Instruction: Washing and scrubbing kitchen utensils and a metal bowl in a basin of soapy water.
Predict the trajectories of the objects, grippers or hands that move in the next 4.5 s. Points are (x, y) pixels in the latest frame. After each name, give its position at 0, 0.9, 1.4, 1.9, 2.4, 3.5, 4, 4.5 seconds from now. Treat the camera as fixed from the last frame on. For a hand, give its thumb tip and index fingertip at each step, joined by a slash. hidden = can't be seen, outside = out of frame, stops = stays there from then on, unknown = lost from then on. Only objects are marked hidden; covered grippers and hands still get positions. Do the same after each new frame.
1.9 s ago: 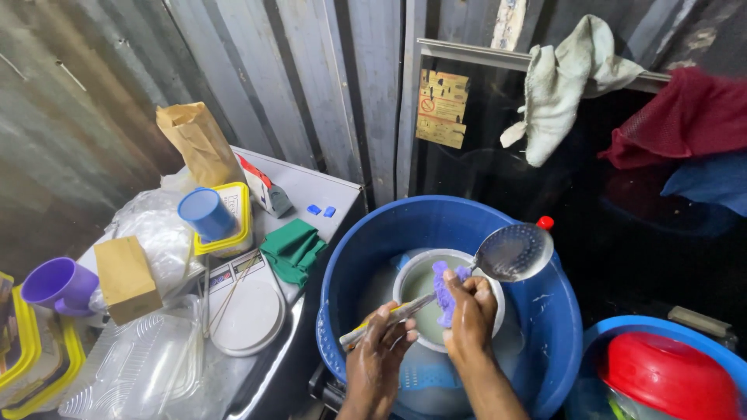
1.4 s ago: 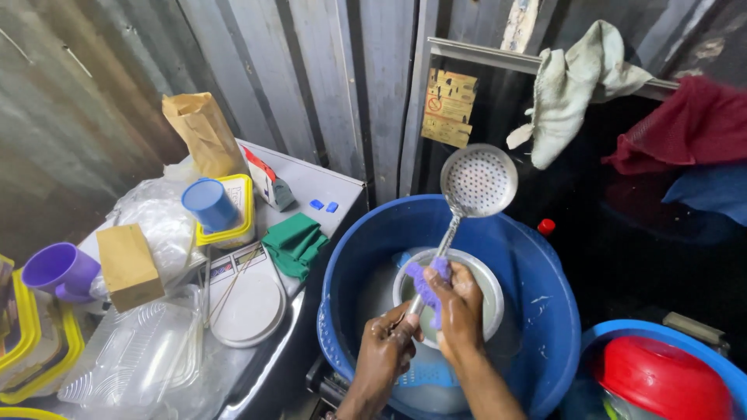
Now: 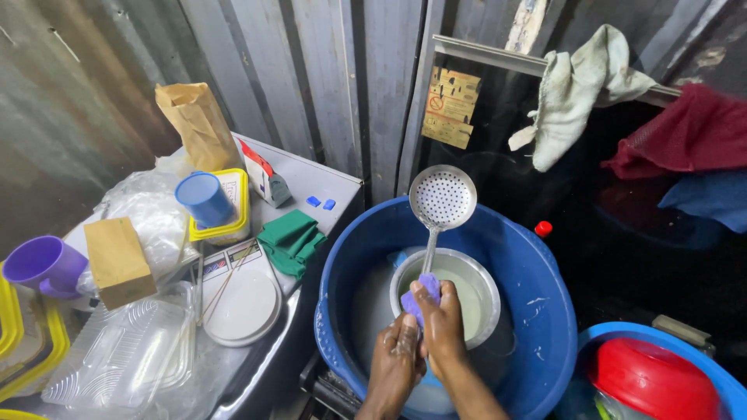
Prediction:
metal slotted skimmer with yellow handle: (437, 222) (419, 210) (412, 190) (421, 199) (389, 210) (455, 248) (417, 282) (465, 269)
purple scrubbing cloth: (420, 296) (409, 320) (413, 330) (427, 302) (442, 350) (454, 270) (472, 269) (424, 265)
left hand: (413, 313)/(421, 343) (416, 303)/(420, 289) (410, 301)/(419, 292) (409, 292)/(428, 297) (406, 304)/(418, 297) (456, 359)/(462, 346) (412, 315)/(418, 301) (436, 328)/(434, 353)
right hand: (416, 284)/(423, 289) (410, 314)/(414, 324) (408, 323)/(407, 326) (425, 291)/(433, 292) (438, 328)/(443, 328) (458, 261)/(474, 257) (470, 262)/(485, 269) (443, 295)/(421, 262)

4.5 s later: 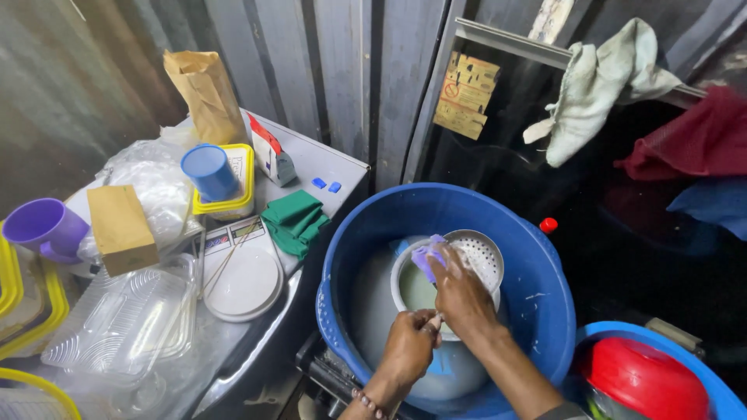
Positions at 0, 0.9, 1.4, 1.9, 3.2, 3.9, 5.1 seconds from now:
metal slotted skimmer with yellow handle: (473, 261) (476, 257) (462, 263) (449, 263) (471, 295) (470, 295) (457, 271)
purple scrubbing cloth: (431, 255) (438, 271) (425, 281) (463, 264) (480, 254) (470, 254) (514, 264)
left hand: (439, 318)/(436, 342) (433, 324)/(440, 324) (428, 322)/(433, 335) (427, 316)/(438, 326) (431, 336)/(437, 342) (426, 327)/(425, 337) (447, 299)/(435, 268)
right hand: (447, 286)/(428, 252) (449, 283)/(437, 276) (450, 308)/(424, 281) (465, 305)/(471, 266) (498, 245)/(485, 233) (489, 252)/(485, 245) (496, 273)/(496, 264)

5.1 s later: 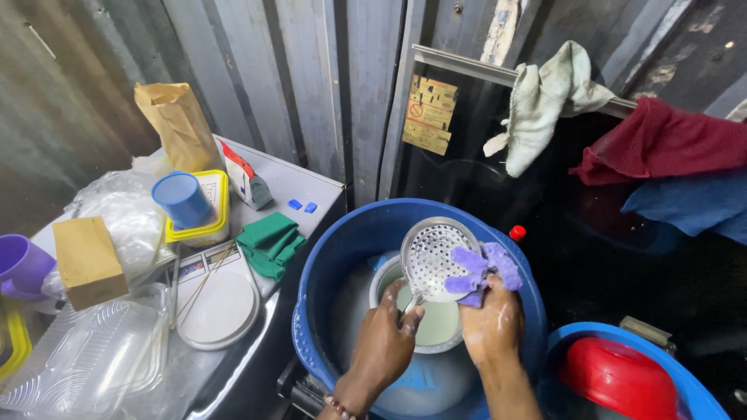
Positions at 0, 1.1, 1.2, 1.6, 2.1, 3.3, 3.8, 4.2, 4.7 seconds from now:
metal slotted skimmer with yellow handle: (427, 280) (394, 242) (398, 255) (413, 302) (404, 256) (412, 283) (390, 265) (405, 253) (403, 247)
purple scrubbing cloth: (482, 271) (392, 278) (384, 270) (396, 270) (391, 273) (438, 254) (414, 265) (428, 283) (410, 309)
left hand: (417, 308)/(407, 279) (403, 304)/(413, 313) (403, 324)/(410, 329) (417, 310)/(409, 318) (402, 285)/(411, 269) (411, 312)/(410, 327) (403, 279)/(411, 294) (409, 265)/(406, 297) (393, 231)/(402, 247)
right hand: (465, 280)/(466, 272) (394, 291)/(385, 247) (398, 272)/(389, 236) (430, 267)/(418, 255) (419, 312)/(407, 279) (426, 283)/(447, 260) (411, 290)/(411, 283) (414, 296)/(422, 287) (392, 324)/(394, 319)

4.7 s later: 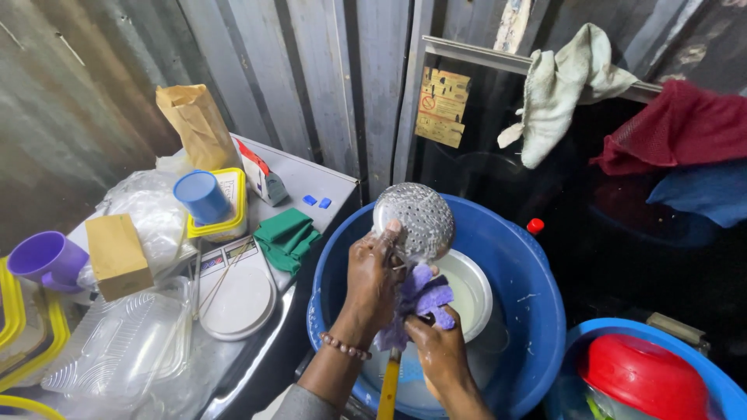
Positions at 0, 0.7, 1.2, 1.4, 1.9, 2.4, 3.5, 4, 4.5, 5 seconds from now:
metal slotted skimmer with yellow handle: (411, 239) (360, 224) (328, 210) (330, 215) (333, 212) (336, 207) (338, 218) (359, 211) (312, 203) (396, 221)
purple scrubbing cloth: (420, 301) (407, 311) (420, 337) (410, 334) (396, 340) (444, 346) (430, 366) (454, 347) (493, 343) (434, 315)
left hand: (399, 223)/(409, 239) (378, 244)/(391, 237) (338, 211)/(356, 222) (341, 216)/(360, 220) (344, 209)/(366, 211) (336, 205)/(361, 215) (343, 220)/(362, 239) (410, 284)/(415, 280) (352, 239)/(365, 233) (402, 272)/(422, 265)
right hand: (402, 316)/(404, 311) (404, 324)/(393, 314) (407, 359)/(420, 320) (404, 358)/(399, 337) (403, 369)/(413, 306) (428, 345)/(410, 358) (419, 362)/(406, 363) (436, 345)/(435, 336) (469, 346)/(473, 342) (420, 317)/(419, 287)

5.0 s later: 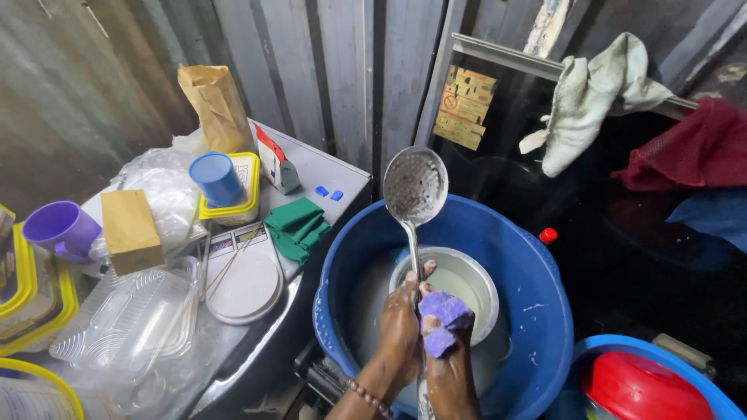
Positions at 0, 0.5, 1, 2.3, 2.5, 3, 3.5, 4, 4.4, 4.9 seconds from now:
metal slotted skimmer with yellow handle: (411, 219) (425, 239) (480, 253) (392, 322) (380, 323) (383, 312) (391, 310) (392, 297) (390, 286) (381, 284)
purple scrubbing cloth: (442, 317) (430, 284) (441, 318) (346, 275) stops
left hand: (413, 271)/(433, 266) (445, 298)/(454, 301) (419, 314)/(432, 328) (342, 297)/(345, 301) (341, 298)/(343, 302) (341, 295)/(344, 301) (343, 294)/(348, 297) stops
right hand: (429, 318)/(428, 288) (450, 278)/(431, 274) (475, 261)/(460, 277) (394, 342)/(413, 319) (388, 332)/(407, 305) (389, 329)/(400, 318) (415, 343)/(424, 356) (419, 326)/(428, 344) (420, 320)/(435, 333) (410, 335)/(408, 318)

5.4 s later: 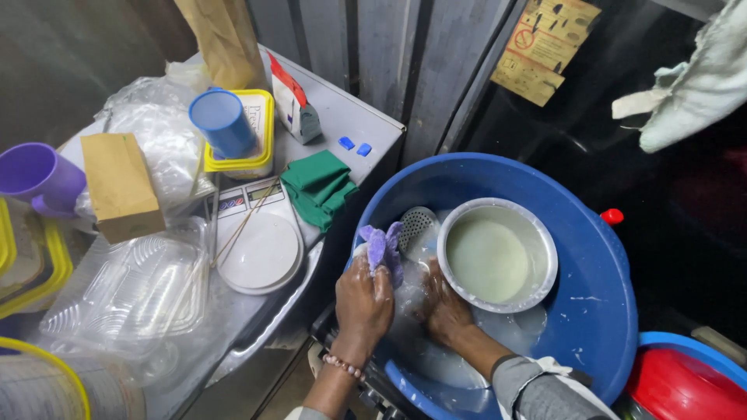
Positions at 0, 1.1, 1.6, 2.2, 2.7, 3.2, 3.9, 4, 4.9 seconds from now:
metal slotted skimmer with yellow handle: (418, 245) (427, 250) (427, 250) (427, 250) (429, 260) (421, 254) (421, 288) (428, 303) (433, 300)
left hand: (375, 272)/(379, 278) (376, 267)/(368, 247) (380, 267)/(374, 256) (381, 267)/(376, 262) (381, 268)/(377, 260) (379, 269)/(374, 260) (375, 272)/(379, 279) (375, 272)/(378, 277) (381, 270)/(375, 255)
right hand: (425, 310)/(420, 271) (399, 303)/(405, 299) (401, 314)/(405, 305) (392, 320)/(397, 313) (456, 326)/(471, 328) (446, 317)/(447, 325) (481, 344)/(475, 318) (484, 351)/(475, 330) (436, 305)/(450, 307)

